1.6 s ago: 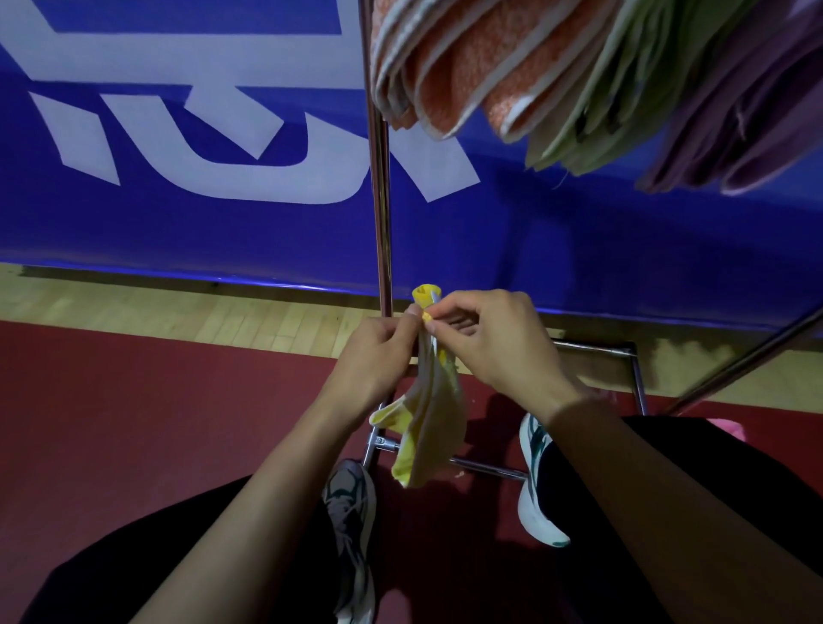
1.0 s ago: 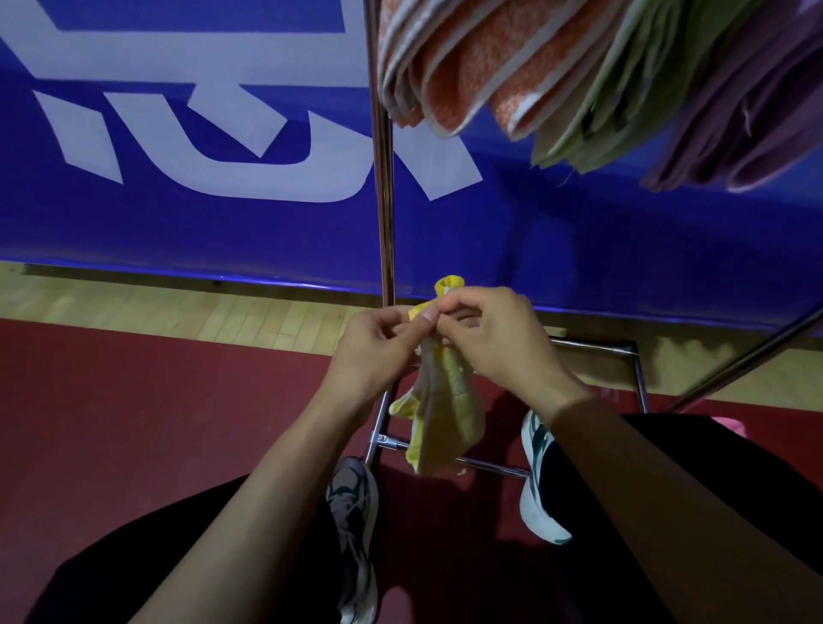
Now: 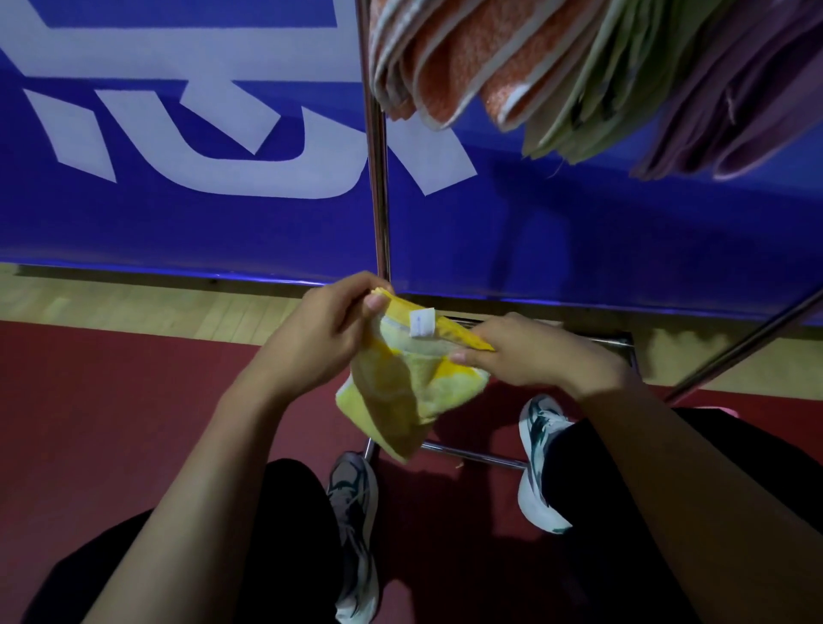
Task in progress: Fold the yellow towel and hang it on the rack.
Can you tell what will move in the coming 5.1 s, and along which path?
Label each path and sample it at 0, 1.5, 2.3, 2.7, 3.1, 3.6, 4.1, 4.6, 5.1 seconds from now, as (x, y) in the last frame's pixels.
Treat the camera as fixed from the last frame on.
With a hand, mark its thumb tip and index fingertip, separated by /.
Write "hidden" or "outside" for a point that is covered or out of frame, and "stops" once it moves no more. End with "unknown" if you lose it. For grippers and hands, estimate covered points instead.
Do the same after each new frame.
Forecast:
yellow towel: (409, 371) (450, 362) (459, 379) (431, 346) (428, 340) (423, 348) (432, 354) (400, 369) (401, 349)
left hand: (383, 295)/(390, 310) (326, 267)/(350, 277) (386, 279)/(405, 267) (358, 277)/(368, 277) (353, 292)/(358, 288) (361, 284)/(371, 304) (396, 356)/(394, 337) (371, 324)/(369, 323) (358, 294)/(355, 309)
right hand: (451, 357)/(477, 361) (500, 367)/(487, 367) unknown

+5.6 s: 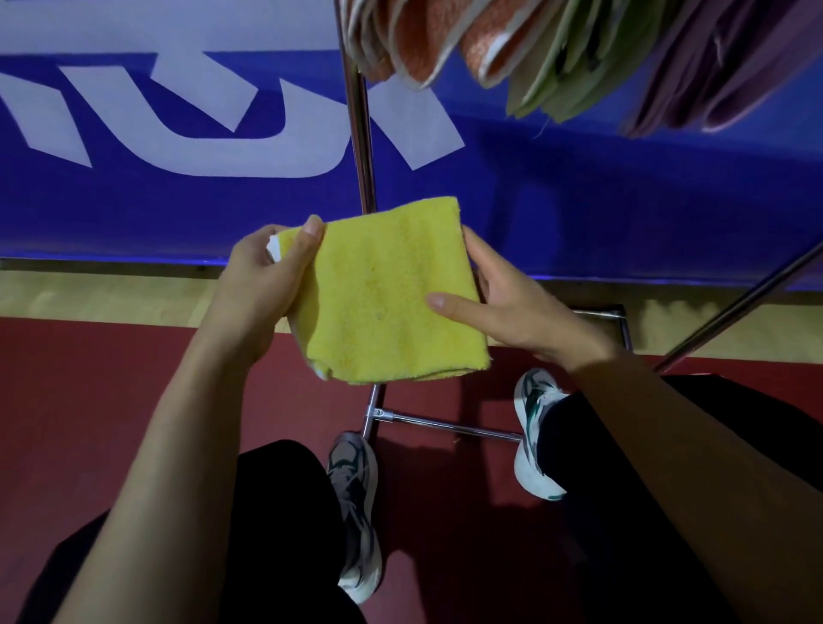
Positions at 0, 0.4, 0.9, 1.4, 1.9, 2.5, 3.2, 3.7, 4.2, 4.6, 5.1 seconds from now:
yellow towel: (383, 293) (409, 289) (436, 261) (431, 252) (431, 256) (416, 260) (420, 268) (425, 273) (433, 266) (425, 265) (419, 264)
left hand: (316, 216)/(321, 247) (342, 240)/(323, 248) (373, 269)/(371, 276) (344, 241)/(352, 244) (377, 283)/(377, 259) (347, 285)/(369, 264) (358, 263)/(372, 273) (368, 257)/(388, 266) (386, 279)/(397, 267) (366, 293)/(390, 267) (360, 291)/(387, 263)
right hand: (425, 299)/(430, 230) (445, 287)/(436, 226) (471, 254)/(470, 208) (471, 238)/(476, 211) (484, 232)/(476, 243) (475, 244)/(458, 257) (478, 244)/(453, 253) (477, 251)/(456, 252) (490, 238)/(472, 248) (489, 251)/(484, 240) (485, 261)/(457, 240)

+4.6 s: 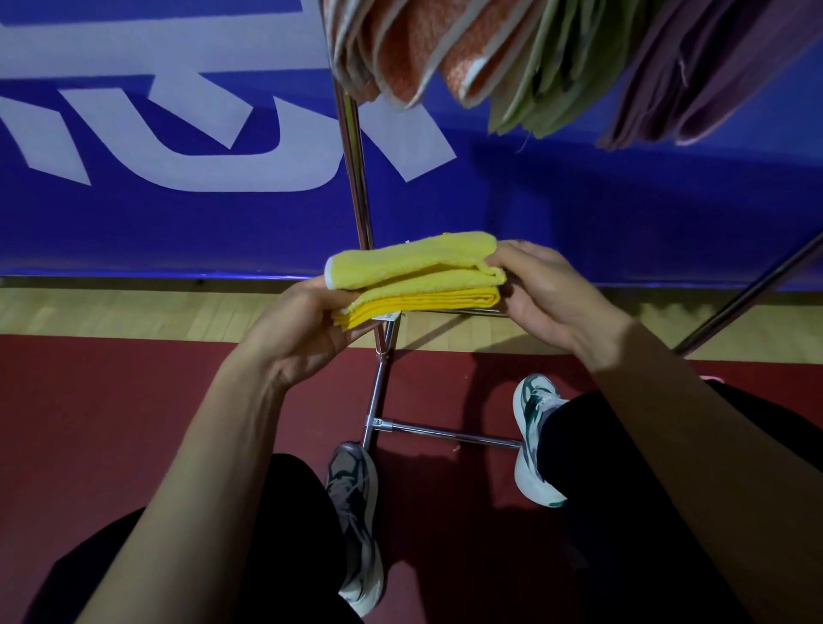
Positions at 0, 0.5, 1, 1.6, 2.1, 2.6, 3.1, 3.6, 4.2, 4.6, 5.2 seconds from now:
yellow towel: (417, 275) (411, 275) (412, 274) (451, 297) (494, 300) (607, 284) outside outside outside outside outside
left hand: (359, 304)/(382, 278) (353, 303)/(379, 274) (346, 310)/(374, 287) (363, 270)/(398, 307) (442, 320)/(427, 296) (621, 330)/(545, 200) unknown
right hand: (479, 261)/(474, 250) (476, 271)/(448, 251) (478, 247)/(453, 266) (494, 287)/(488, 266) (585, 256)/(551, 274) (789, 222)/(749, 235) unknown

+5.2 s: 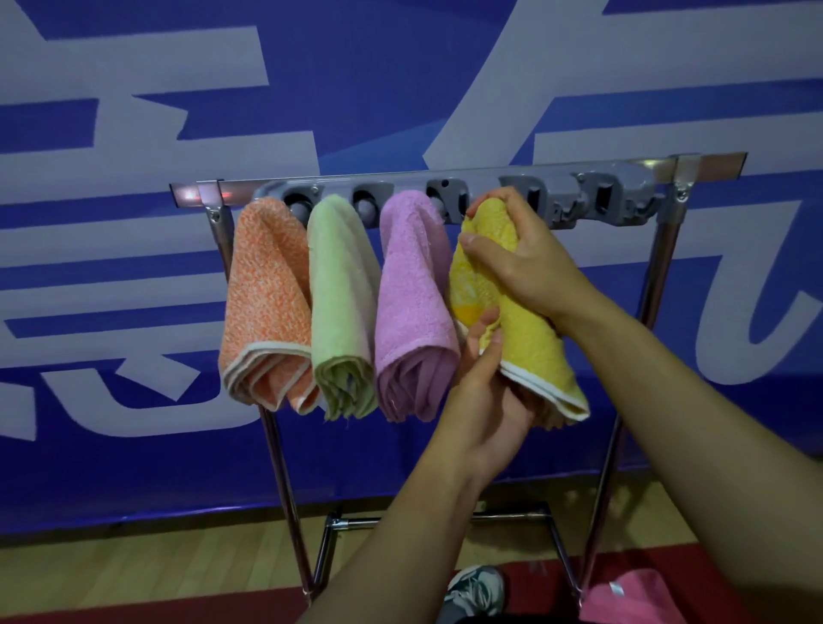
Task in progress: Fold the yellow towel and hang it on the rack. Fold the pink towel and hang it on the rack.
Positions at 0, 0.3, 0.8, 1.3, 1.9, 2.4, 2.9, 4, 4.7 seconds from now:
yellow towel: (517, 322) (514, 330) (506, 322) (501, 322) (477, 312) stops
pink towel: (633, 601) (633, 601) (633, 601) (633, 601) (633, 601) (633, 601) outside outside (385, 607)
left hand: (506, 333)/(507, 310) (501, 335)/(511, 320) (490, 349)/(490, 324) (472, 399)/(477, 396) (548, 492)/(554, 485) (585, 550)/(594, 549) (599, 594)/(617, 608) (579, 591)/(593, 597) outside/(415, 612)
right hand: (466, 239)/(472, 217) (460, 226)/(473, 225) (464, 232)/(471, 225) (447, 252)/(474, 200) (591, 361)/(562, 358) (623, 556)/(607, 560) outside outside (438, 523)/(435, 531)

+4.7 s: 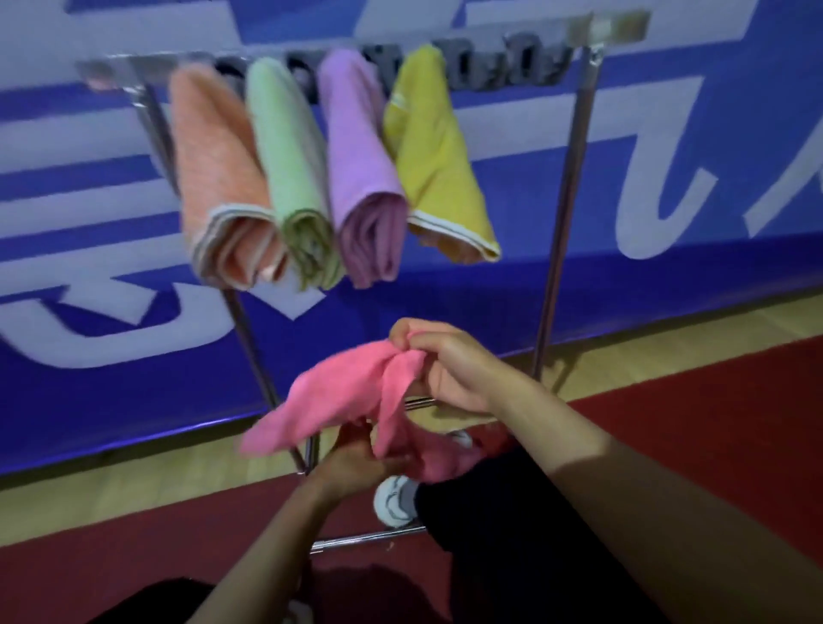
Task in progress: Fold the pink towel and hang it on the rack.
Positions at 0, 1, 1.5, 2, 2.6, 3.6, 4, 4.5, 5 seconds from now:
pink towel: (366, 399) (181, 400) (185, 403) (176, 403) (218, 415) (210, 419) (191, 429) (194, 421) (180, 431)
left hand: (418, 455)/(392, 435) (229, 366)/(244, 366) (200, 392)/(220, 380) (200, 391)/(221, 399) (184, 457)/(171, 473) (258, 399)/(249, 418) (224, 384)/(241, 378) (201, 381)/(223, 380) (181, 380)/(206, 374)
right hand: (402, 352)/(400, 349) (250, 443)/(244, 447) (255, 378)/(236, 419) (264, 344)/(258, 359) (297, 333)/(315, 361) (249, 419)/(238, 404) (259, 450)/(251, 411) (270, 461)/(258, 429) (275, 443)/(297, 452)

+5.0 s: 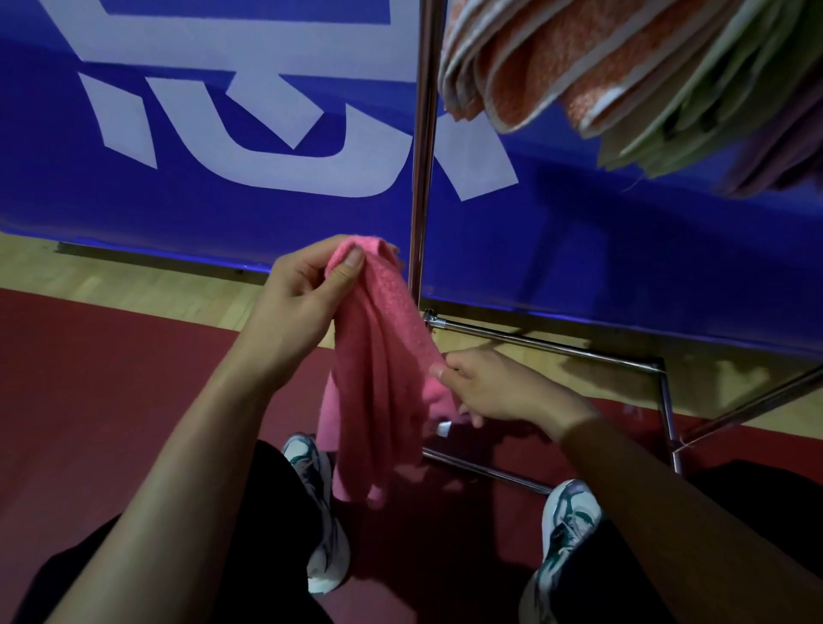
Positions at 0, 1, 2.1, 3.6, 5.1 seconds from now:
pink towel: (379, 367) (388, 355) (372, 348) (443, 438) (424, 410)
left hand: (360, 252)/(390, 253) (360, 246)/(385, 252) (370, 240)/(370, 275) (476, 363)/(477, 371) (455, 336)/(448, 342)
right hand: (431, 366)/(456, 390) (448, 410)/(455, 371) (428, 441)/(427, 436) (456, 342)/(485, 358) (460, 339)/(437, 325)

